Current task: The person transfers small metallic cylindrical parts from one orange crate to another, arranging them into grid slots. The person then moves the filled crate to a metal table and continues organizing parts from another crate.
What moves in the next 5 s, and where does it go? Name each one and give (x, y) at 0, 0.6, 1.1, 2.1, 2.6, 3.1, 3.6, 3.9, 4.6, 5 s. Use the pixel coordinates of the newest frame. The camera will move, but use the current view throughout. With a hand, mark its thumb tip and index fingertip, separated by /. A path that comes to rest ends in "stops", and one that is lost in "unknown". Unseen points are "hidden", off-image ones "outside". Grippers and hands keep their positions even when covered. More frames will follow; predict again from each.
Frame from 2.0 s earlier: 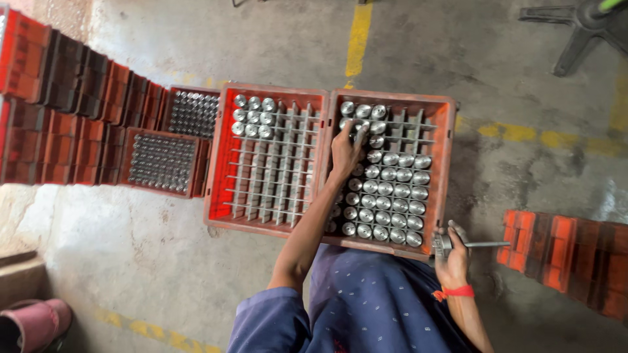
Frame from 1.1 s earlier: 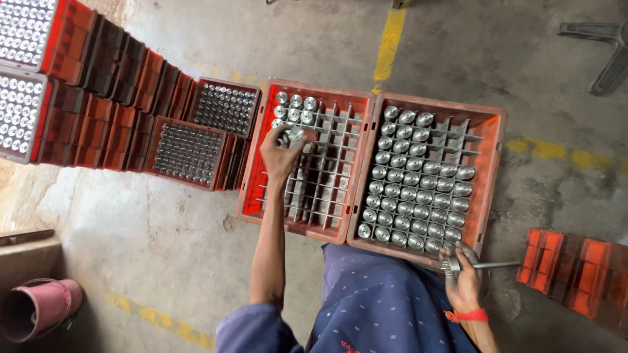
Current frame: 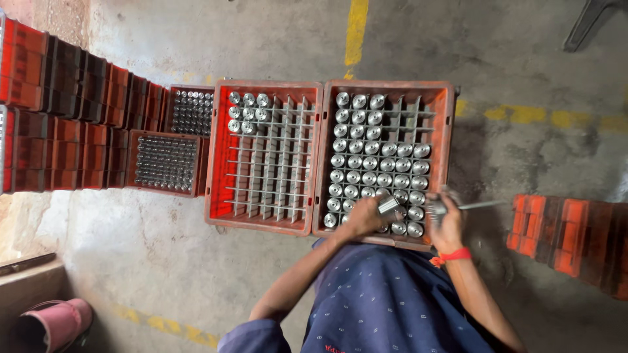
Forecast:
metal pin gauge with long handle: (446, 209) (446, 228) (438, 234) (418, 211) (443, 211) (464, 217) (457, 234) (438, 232) (410, 210) (441, 213)
small metal cylinder: (389, 206) (390, 168) (390, 134) stops
small metal cylinder: (248, 127) (248, 127) (252, 128) (396, 223) (420, 219) (406, 132) stops
small metal cylinder: (234, 126) (234, 126) (234, 126) (234, 126) (234, 126) (234, 126) (234, 126) (233, 127) (386, 221) (400, 214)
left hand: (402, 219)/(390, 197) (339, 131)/(336, 120) (262, 133)/(246, 120) (404, 237)/(400, 220) (422, 236)/(416, 213) (392, 145)/(409, 126) (249, 130)/(229, 118) (248, 126)/(230, 118) (393, 235)/(391, 218) (410, 224)/(402, 203)
right hand: (443, 192)/(444, 189) (443, 212)/(444, 207) (436, 219)/(436, 214) (409, 198)/(408, 194) (439, 198)/(437, 192) (467, 200)/(468, 195) (455, 214)/(456, 210) (437, 214)/(437, 210) (402, 197)/(402, 192) (439, 197)/(439, 192)

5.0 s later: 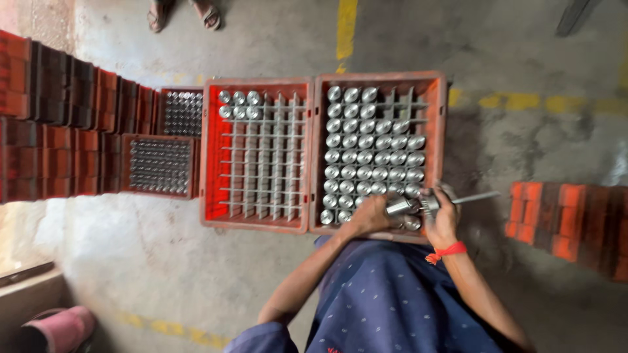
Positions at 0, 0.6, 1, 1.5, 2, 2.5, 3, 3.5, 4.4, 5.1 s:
metal pin gauge with long handle: (439, 204) (452, 219) (450, 234) (423, 220) (405, 214) (472, 206) (458, 226) (448, 248) (402, 215) (472, 222)
small metal cylinder: (397, 207) (417, 127) stops
small metal cylinder: (253, 113) (253, 113) (256, 113) (275, 150) (385, 223) (378, 147) (385, 111) stops
small metal cylinder: (253, 97) (253, 97) (253, 97) (253, 97) (253, 97) (253, 97) (253, 97) (260, 98) (378, 225) (382, 105)
left hand: (407, 217)/(399, 196) (380, 139)/(382, 126) (266, 116)/(251, 101) (307, 151)/(296, 143) (397, 237)/(391, 222) (387, 158)/(372, 136) (348, 123)/(343, 111) (278, 97)/(262, 92) (391, 234)/(385, 215) (386, 115)/(376, 91)
right hand: (436, 189)/(435, 183) (451, 204)/(452, 198) (450, 217)/(451, 213) (418, 208)/(418, 201) (395, 197)/(395, 192) (468, 189)/(469, 184) (456, 209)/(454, 203) (446, 231)/(445, 225) (392, 198)/(392, 191) (472, 202)/(472, 198)

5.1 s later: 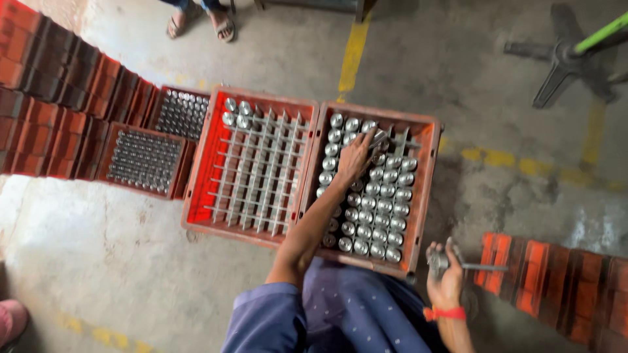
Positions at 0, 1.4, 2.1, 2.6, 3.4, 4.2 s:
metal pin gauge with long handle: (447, 264) (385, 246) (413, 243) (444, 264) (417, 273) (387, 242)
small metal cylinder: (243, 122) (306, 199) (376, 251) (396, 145) stops
small metal cylinder: (229, 119) (229, 119) (229, 119) (229, 119) (233, 119) (361, 253)
left hand: (380, 149)/(374, 125) (328, 204)/(322, 202) (386, 265)/(380, 238) (386, 159)/(399, 136) (249, 122)/(231, 110) (371, 267)/(369, 254)
right hand: (449, 244)/(449, 240) (381, 232)/(377, 232) (410, 227)/(409, 222) (445, 249)/(446, 243) (423, 256)/(412, 260) (379, 227)/(379, 222)

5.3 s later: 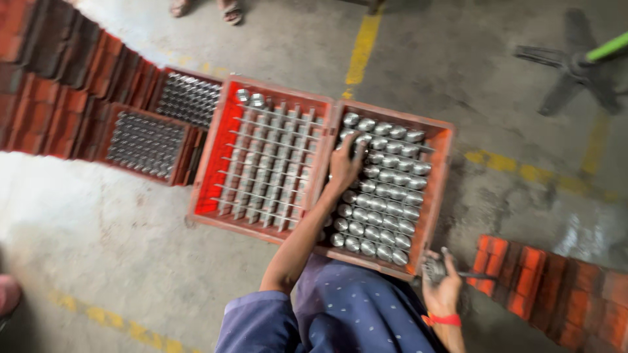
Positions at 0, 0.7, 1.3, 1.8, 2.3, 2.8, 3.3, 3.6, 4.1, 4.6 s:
metal pin gauge with long handle: (444, 272) (411, 276) (396, 235) (408, 252) (448, 258) (444, 270) (437, 278) (425, 280) (405, 260) (392, 249)
small metal cylinder: (257, 100) (260, 100) (361, 247) (384, 256) (387, 227) (426, 152) stops
small metal cylinder: (242, 96) (242, 96) (242, 96) (242, 96) (242, 96) (242, 96) (242, 96) (246, 96) (257, 150) (368, 256)
left hand: (362, 140)/(358, 129) (273, 101)/(258, 94) (367, 255)/(364, 237) (387, 269)/(387, 245) (380, 237)/(385, 214) (403, 156)/(427, 139) (263, 110)/(248, 86) (266, 95)/(243, 87) (282, 158)/(280, 147) (373, 267)/(371, 249)
right hand: (451, 255)/(446, 251) (415, 261)/(405, 263) (398, 219)/(386, 216) (411, 234)/(401, 232) (462, 244)/(449, 235) (458, 254)/(445, 247) (447, 262)/(435, 254) (437, 263)/(423, 256) (414, 248)/(408, 240) (396, 230)/(384, 228)

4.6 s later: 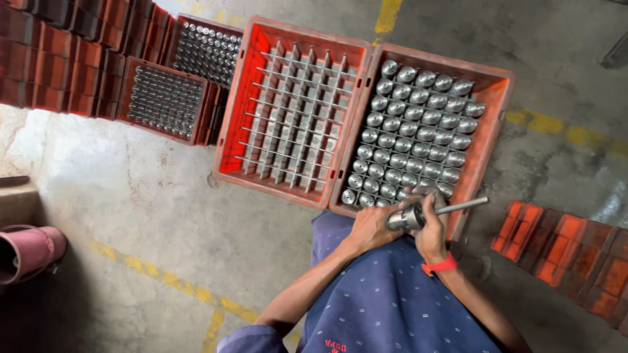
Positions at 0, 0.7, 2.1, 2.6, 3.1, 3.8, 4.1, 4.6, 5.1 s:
metal pin gauge with long handle: (425, 214) (493, 241) (372, 211) (453, 261) (501, 230) (518, 266) (599, 304) outside outside
orange crate with divider grid: (421, 140) (421, 140) (403, 144) (429, 204) (431, 228) (440, 258) (514, 279) outside outside
small metal cylinder: (398, 221) (463, 104) (468, 83) hidden hidden hidden hidden hidden hidden
left hand: (402, 232)/(401, 213) (441, 116)/(458, 87) (343, 200)/(351, 191) (420, 281)/(421, 257) (354, 197)/(334, 191) (361, 235)/(357, 241) (418, 251)/(411, 253) (624, 284)/(592, 265) outside/(624, 276)
right hand: (432, 194)/(417, 192) (515, 231)/(503, 220) (368, 191)/(357, 193) (442, 246)/(436, 249) (481, 235)/(485, 230) (495, 270)/(500, 265) (576, 306)/(575, 303) outside outside

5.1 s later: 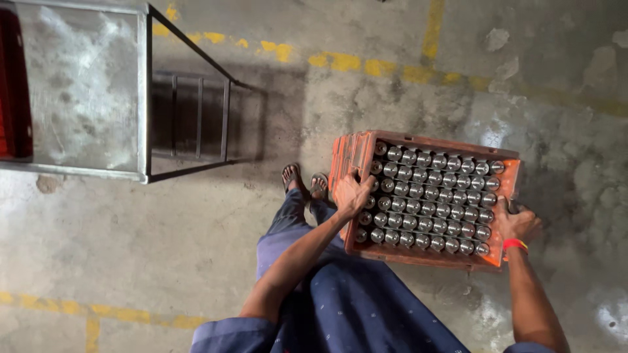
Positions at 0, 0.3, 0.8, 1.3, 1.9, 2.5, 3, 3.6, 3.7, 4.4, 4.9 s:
metal pin gauge with long handle: (516, 208) (501, 244) (515, 205) (492, 254) (513, 215) (526, 197) (494, 202) (221, 221) (214, 226) (106, 151) (81, 101)
orange crate with divider grid: (432, 199) (418, 209) (428, 198) (416, 210) (431, 203) (445, 194) (432, 180) (432, 180) hidden hidden hidden
orange crate with divider grid: (12, 83) (12, 83) (12, 83) (12, 83) (12, 83) (12, 83) (12, 83) (12, 83) (12, 83) (12, 83) (33, 64)
left hand: (372, 178)/(357, 175) (370, 168)/(358, 159) (368, 173)/(353, 163) (372, 159)/(357, 141) (366, 171)/(355, 166) (362, 176)/(338, 162) (287, 194)/(275, 179) (159, 252)/(175, 230) (143, 244)/(159, 216) (68, 212)/(60, 210) (13, 209)/(10, 210)
right hand: (497, 193)/(510, 205) (486, 225)/(489, 239) (495, 192)/(507, 204) (479, 236)/(476, 248) (495, 197)/(504, 210) (510, 181)/(524, 195) (515, 181)/(499, 188) (220, 221)/(223, 224) (216, 227)/(212, 224) (79, 146)/(99, 156) (58, 103)/(81, 103)

